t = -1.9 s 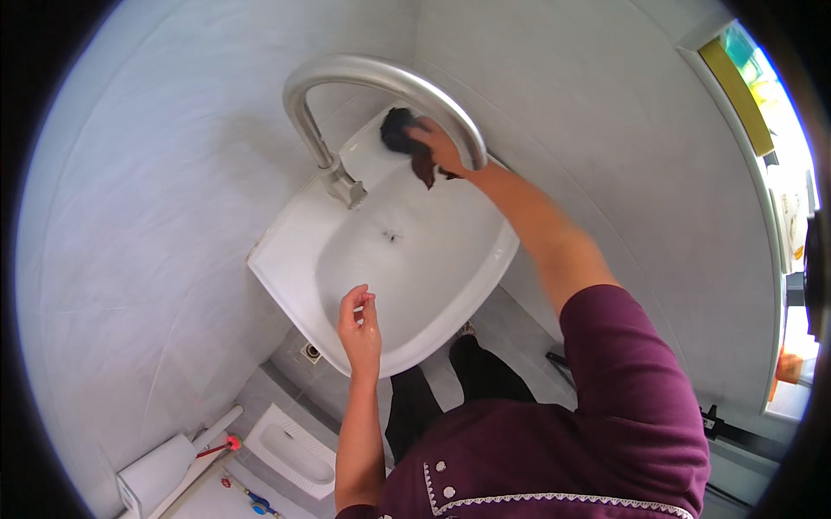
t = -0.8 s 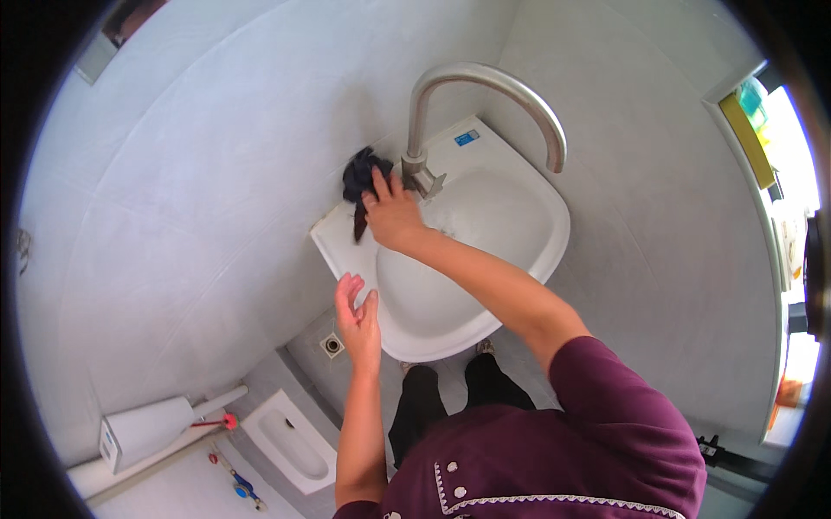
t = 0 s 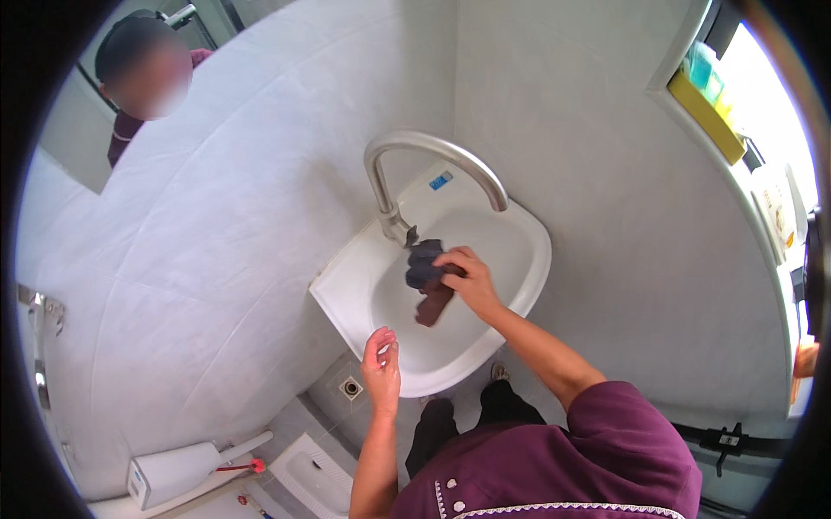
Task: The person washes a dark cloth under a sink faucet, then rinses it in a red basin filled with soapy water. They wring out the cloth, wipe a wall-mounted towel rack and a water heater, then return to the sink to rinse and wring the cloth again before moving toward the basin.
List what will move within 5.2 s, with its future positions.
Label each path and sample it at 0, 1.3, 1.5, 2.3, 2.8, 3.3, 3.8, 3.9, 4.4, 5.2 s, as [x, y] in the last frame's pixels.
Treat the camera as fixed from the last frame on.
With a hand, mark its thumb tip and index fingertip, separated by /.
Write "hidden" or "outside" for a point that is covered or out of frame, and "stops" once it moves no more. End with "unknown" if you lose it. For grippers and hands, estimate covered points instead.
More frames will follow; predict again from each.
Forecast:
dark navy and brown cloth: [430, 275] [404, 173] [364, 147] [370, 189] [386, 202] [506, 262] [513, 281] [512, 282] [515, 282] [492, 298]
curved steel faucet spout: [426, 141] [444, 152] [495, 190] [413, 153] [415, 163] [429, 156] stops
left hand: [394, 344]/[388, 329] [526, 213]/[520, 203] [521, 212]/[514, 203] [508, 216]/[500, 206] [495, 214]/[491, 203] [421, 242]/[409, 223] [409, 240]/[408, 240] [408, 241]/[409, 241] [406, 247]/[409, 238] [507, 329]/[495, 300]
right hand: [447, 278]/[439, 265] [384, 178]/[375, 180] [405, 165]/[384, 171] [361, 166]/[359, 173] [376, 207]/[376, 174] [506, 269]/[507, 241] [515, 296]/[520, 268] [514, 295]/[520, 268] [518, 296]/[524, 265] [504, 313]/[505, 287]

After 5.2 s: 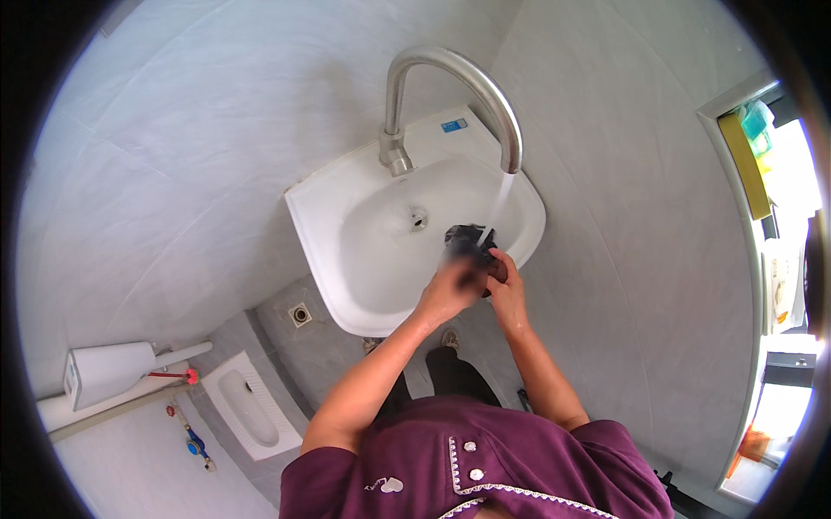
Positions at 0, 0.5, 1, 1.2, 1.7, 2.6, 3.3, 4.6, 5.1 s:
dark navy and brown cloth: [473, 256] [464, 253] [468, 257] [468, 261] [465, 260] [459, 263] [401, 249] [381, 234] [443, 212]
curved steel faucet spout: [457, 64] [457, 64] [492, 125] [468, 121] [414, 118] [384, 85] [376, 94] stops
left hand: [479, 292]/[475, 258] [397, 110]/[361, 95] [496, 90]/[430, 27] [477, 92]/[416, 28] [451, 103]/[413, 22] [402, 116]/[399, 16] [306, 203]/[280, 166] [402, 313]/[402, 297] [401, 311]/[401, 298]
right hand: [481, 276]/[489, 250] [482, 284]/[491, 257] [487, 290]/[498, 264] [488, 291]/[497, 264] [486, 291]/[496, 264] [471, 297]/[474, 271] [400, 301]/[395, 265] [387, 261]/[379, 238] [448, 212]/[446, 202]

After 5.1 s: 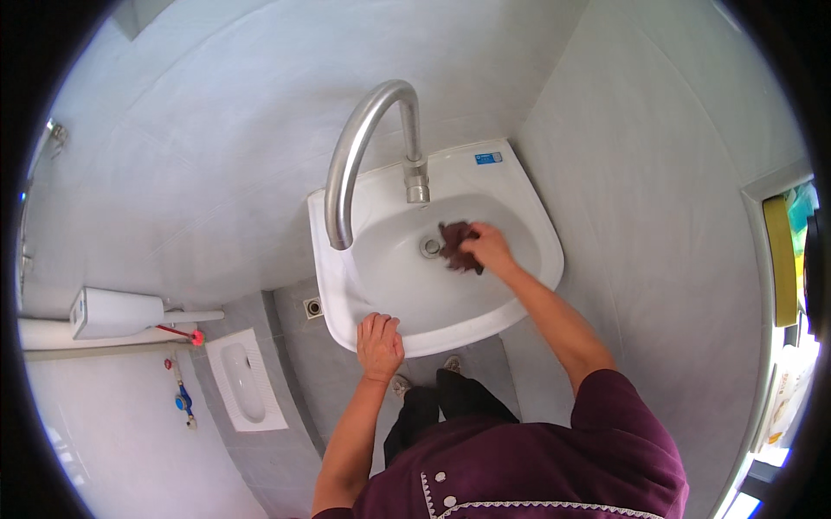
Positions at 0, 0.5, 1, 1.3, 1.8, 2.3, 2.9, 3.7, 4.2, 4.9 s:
dark navy and brown cloth: [458, 245] [484, 173] [420, 261] [413, 242] [436, 263] [424, 252] [364, 208] [422, 265] [355, 321] [438, 321]
left hand: [393, 333]/[396, 321] [394, 332]/[396, 319] [397, 332]/[398, 319] [397, 333]/[398, 322] [401, 331]/[402, 318] [400, 333]/[400, 321] [403, 332]/[402, 322] [403, 331]/[402, 319] [329, 313]/[328, 299] [419, 317]/[410, 305]
right hand: [463, 247]/[464, 236] [491, 182]/[494, 161] [419, 263]/[422, 253] [405, 277]/[408, 241] [434, 248]/[434, 225] [413, 282]/[415, 245] [374, 208]/[375, 179] [439, 276]/[428, 263] [360, 319]/[352, 301] [462, 330]/[440, 323]

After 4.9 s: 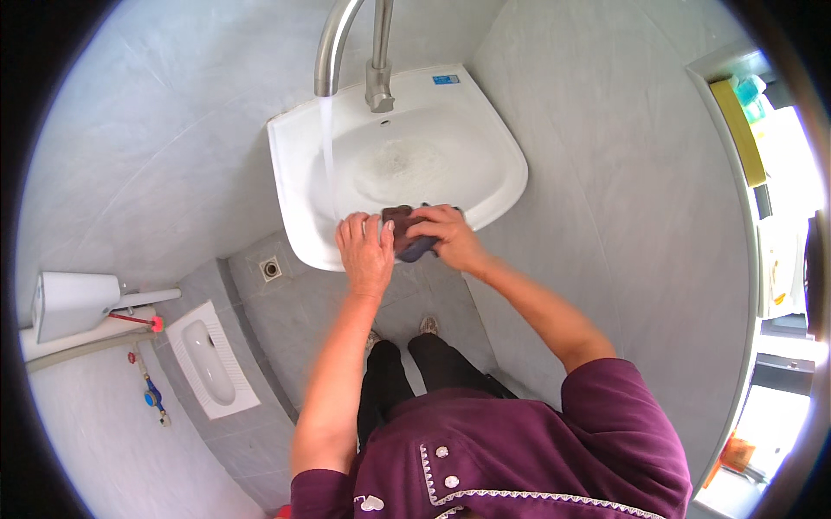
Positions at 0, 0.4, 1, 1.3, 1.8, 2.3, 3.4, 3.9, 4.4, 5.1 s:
dark navy and brown cloth: [409, 231] [428, 161] [401, 106] [433, 102] [476, 181] [402, 173] [407, 93] [474, 178] [392, 191] [306, 130]
left hand: [389, 226]/[378, 216] [391, 233]/[386, 232] [387, 237]/[382, 233] [386, 238]/[381, 233] [387, 234]/[382, 232] [393, 236]/[385, 233] [386, 240]/[380, 235] [391, 236]/[385, 235] [396, 235]/[388, 234] [401, 237]/[392, 236]
right hand: [435, 239]/[412, 232] [420, 182]/[411, 161] [414, 100]/[394, 93] [461, 101]/[438, 91] [510, 192]/[485, 177] [411, 177]/[411, 164] [416, 105]/[408, 88] [483, 189]/[472, 169] [409, 189]/[397, 174] [325, 123]/[315, 102]

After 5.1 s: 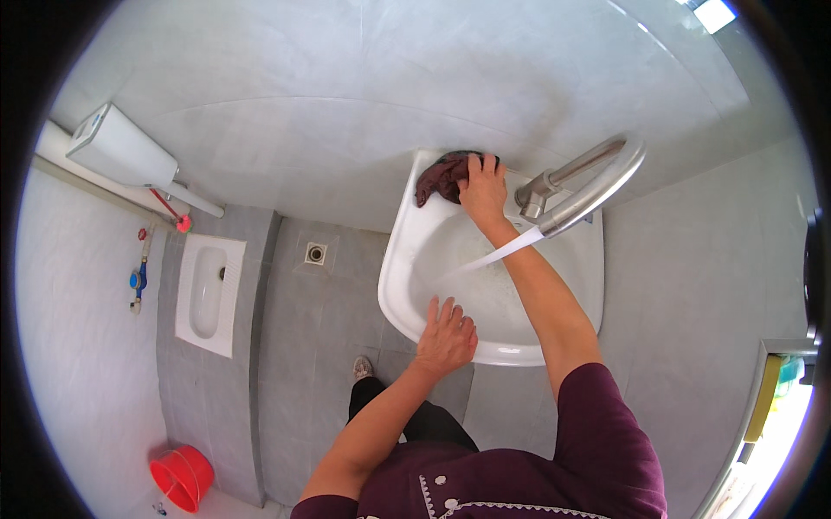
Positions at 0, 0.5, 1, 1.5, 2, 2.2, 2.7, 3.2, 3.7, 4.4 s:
dark navy and brown cloth: [447, 176] [421, 253] [485, 266] [555, 215] [541, 256] [495, 277] [484, 260] [490, 278] [512, 282] [548, 275]
left hand: [473, 330]/[465, 324] [466, 329]/[461, 324] [464, 326]/[460, 324] [466, 326]/[463, 323] [465, 326]/[463, 322] [463, 325]/[460, 321] [469, 326]/[464, 321] [486, 278]/[468, 267] [501, 248]/[528, 259] [534, 251]/[557, 248]
right hand: [467, 183]/[470, 157] [435, 251]/[419, 246] [492, 290]/[495, 262] [559, 200]/[563, 186] [543, 254]/[553, 238] [499, 283]/[508, 261] [465, 278]/[477, 256] [483, 276]/[489, 253] [528, 287]/[520, 248] [558, 257]/[543, 247]

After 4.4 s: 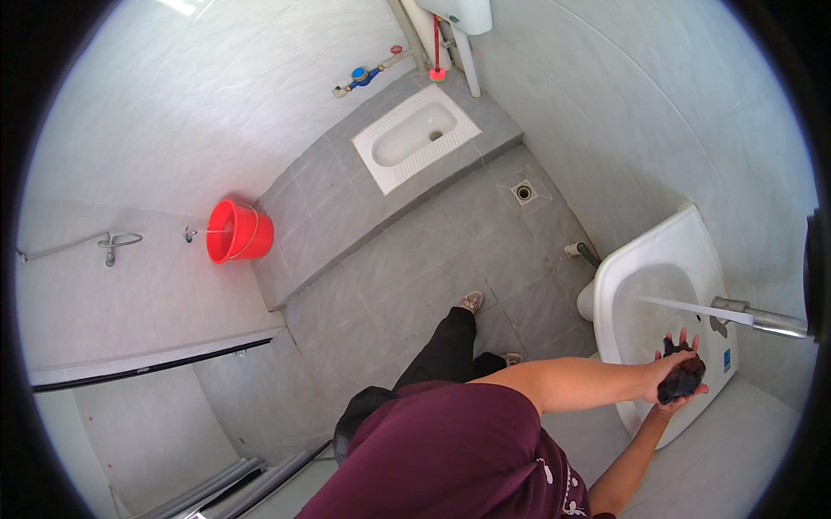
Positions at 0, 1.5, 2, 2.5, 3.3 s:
dark navy and brown cloth: [679, 375] [682, 407] [672, 402] [660, 366] [635, 372]
left hand: [693, 348]/[701, 363] [694, 408]/[701, 406] [685, 412]/[674, 412] [642, 372]/[646, 355] [614, 371]/[635, 353]
right hand: [694, 371]/[691, 355] [711, 423]/[705, 386] [695, 364]/[691, 357] [702, 348]/[696, 340] [724, 326]/[713, 326]

